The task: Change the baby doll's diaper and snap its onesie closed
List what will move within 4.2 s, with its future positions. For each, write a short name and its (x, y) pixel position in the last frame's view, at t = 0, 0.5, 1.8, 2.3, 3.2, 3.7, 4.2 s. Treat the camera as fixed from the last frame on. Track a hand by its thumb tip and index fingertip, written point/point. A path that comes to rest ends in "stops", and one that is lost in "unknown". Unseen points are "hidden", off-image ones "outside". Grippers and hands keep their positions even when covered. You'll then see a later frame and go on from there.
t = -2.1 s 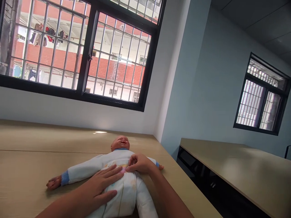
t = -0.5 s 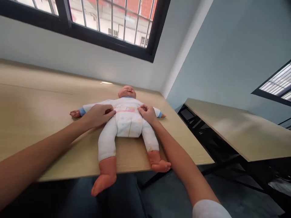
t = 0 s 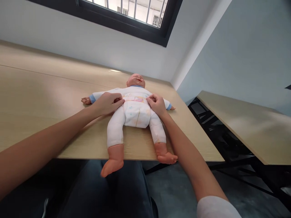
left hand: (124, 100)/(120, 104) (126, 100)/(117, 109) unknown
right hand: (147, 98)/(149, 101) (149, 98)/(155, 106) (144, 100)/(151, 106) (141, 105)/(149, 108) (142, 102)/(148, 105) (142, 103)/(143, 100) (142, 103)/(142, 98)

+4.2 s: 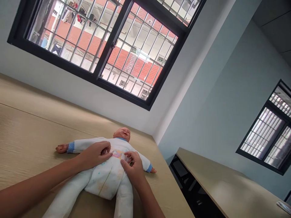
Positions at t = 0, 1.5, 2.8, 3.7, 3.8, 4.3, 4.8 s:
left hand: (111, 152)/(106, 153) (111, 150)/(117, 150) (110, 151)/(114, 151) stops

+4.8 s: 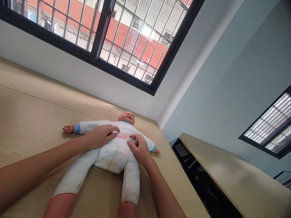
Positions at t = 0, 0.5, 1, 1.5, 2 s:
left hand: (116, 133)/(119, 133) (116, 133)/(119, 134) (118, 134)/(118, 133) (101, 131)/(101, 132) (119, 134)/(114, 135)

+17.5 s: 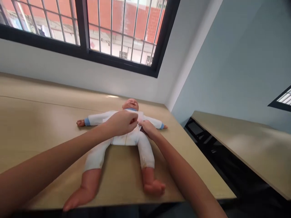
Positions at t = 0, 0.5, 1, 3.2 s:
right hand: (138, 123)/(140, 126) (150, 125)/(150, 127) (148, 133)/(149, 133) (145, 130)/(146, 132)

